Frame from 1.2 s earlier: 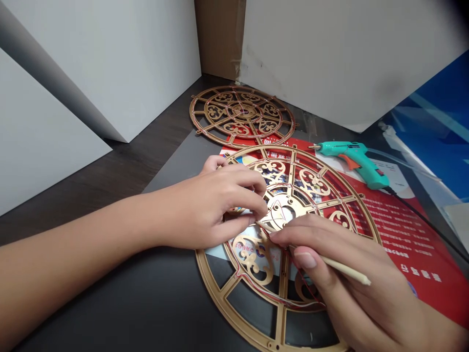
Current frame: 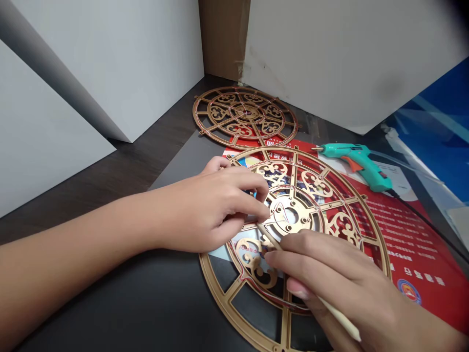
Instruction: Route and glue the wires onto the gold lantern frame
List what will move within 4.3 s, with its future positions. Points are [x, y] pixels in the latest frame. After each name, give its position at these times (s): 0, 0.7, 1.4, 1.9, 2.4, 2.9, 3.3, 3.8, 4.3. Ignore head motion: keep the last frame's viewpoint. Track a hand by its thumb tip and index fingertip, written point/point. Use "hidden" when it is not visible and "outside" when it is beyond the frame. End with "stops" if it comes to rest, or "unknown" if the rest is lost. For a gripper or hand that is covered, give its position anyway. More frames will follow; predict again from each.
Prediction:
thin wooden stick: [308, 282] [307, 274] [369, 250] [391, 241] [414, 232] [370, 239] [364, 240] [379, 250] [350, 249]
left hand: [242, 212]/[257, 232] [242, 212]/[256, 232] [243, 211]/[256, 230] [245, 208]/[269, 216] [246, 211]/[269, 225] [246, 217]/[263, 233] [245, 224]/[253, 243] [244, 229]/[261, 244] [244, 226]/[268, 238]
right hand: [287, 269]/[269, 277] [284, 274]/[263, 268] [345, 240]/[312, 243] unknown

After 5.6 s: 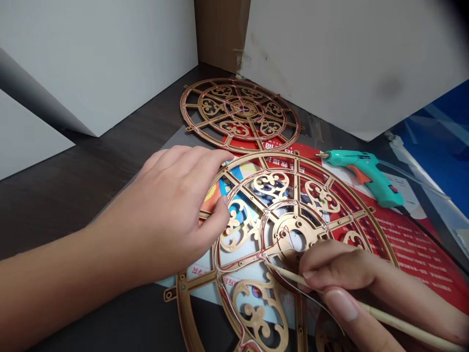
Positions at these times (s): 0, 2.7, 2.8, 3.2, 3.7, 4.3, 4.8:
thin wooden stick: [363, 309] hidden hidden hidden [378, 326] [379, 331] [375, 330]
left hand: [224, 196]/[232, 166] [219, 201]/[233, 169] [219, 199]/[234, 168] [226, 211]/[239, 171] [257, 242]/[284, 180] [258, 242]/[291, 178] [263, 248]/[280, 180]

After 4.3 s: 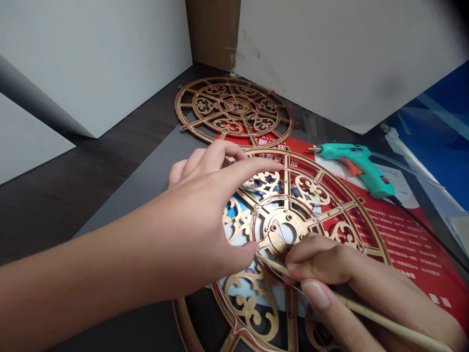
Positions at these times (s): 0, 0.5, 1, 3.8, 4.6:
thin wooden stick: [352, 305] [349, 305] [341, 305] [396, 263] [440, 242]
left hand: [249, 233]/[279, 172] [254, 239]/[270, 173] [249, 225]/[268, 172] [226, 246]/[258, 242] [226, 178]/[236, 190]
right hand: [292, 283]/[299, 307] [296, 284]/[300, 300] [287, 291]/[294, 302] [346, 243]/[336, 248] [394, 217]/[372, 226]

